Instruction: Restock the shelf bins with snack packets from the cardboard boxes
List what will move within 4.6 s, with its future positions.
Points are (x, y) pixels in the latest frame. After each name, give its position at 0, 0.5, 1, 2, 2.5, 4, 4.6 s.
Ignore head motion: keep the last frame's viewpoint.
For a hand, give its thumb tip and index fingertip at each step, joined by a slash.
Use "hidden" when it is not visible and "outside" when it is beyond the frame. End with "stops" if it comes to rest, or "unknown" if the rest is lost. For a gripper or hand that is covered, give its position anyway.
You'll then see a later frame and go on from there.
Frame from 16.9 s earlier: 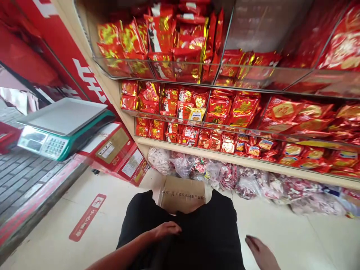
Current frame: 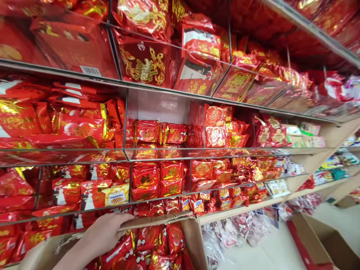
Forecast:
cardboard box of snack packets: (141, 246) (132, 252) outside stops
bunch of red snack packets: (147, 133) (147, 133) (147, 133) (146, 135) (152, 116) (167, 132) (164, 126)
left hand: (121, 233)/(135, 220) (122, 245)/(131, 232) (126, 195)/(140, 184) (147, 164)/(150, 152) stops

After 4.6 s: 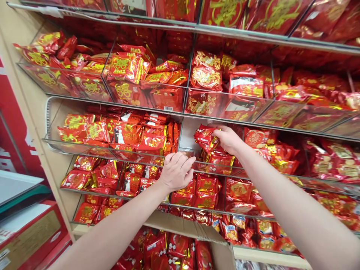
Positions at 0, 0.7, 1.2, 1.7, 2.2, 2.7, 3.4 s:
bunch of red snack packets: (208, 140) (231, 142) (228, 148) (220, 152) (217, 151) (214, 150) (216, 148)
red and gold snack packet: hidden hidden hidden (212, 155) (209, 154) (197, 139) (204, 134)
left hand: (191, 169)/(195, 159) (220, 164)/(218, 162) (208, 139)/(215, 149) (211, 152)/(217, 153) (207, 147)/(207, 146) (197, 138)/(193, 130) (202, 130)/(201, 127)
right hand: (211, 133)/(206, 126) (238, 142)/(231, 129) (235, 150)/(228, 138) (227, 162)/(219, 142) (233, 158)/(220, 142) (222, 148)/(213, 145) (215, 148)/(219, 132)

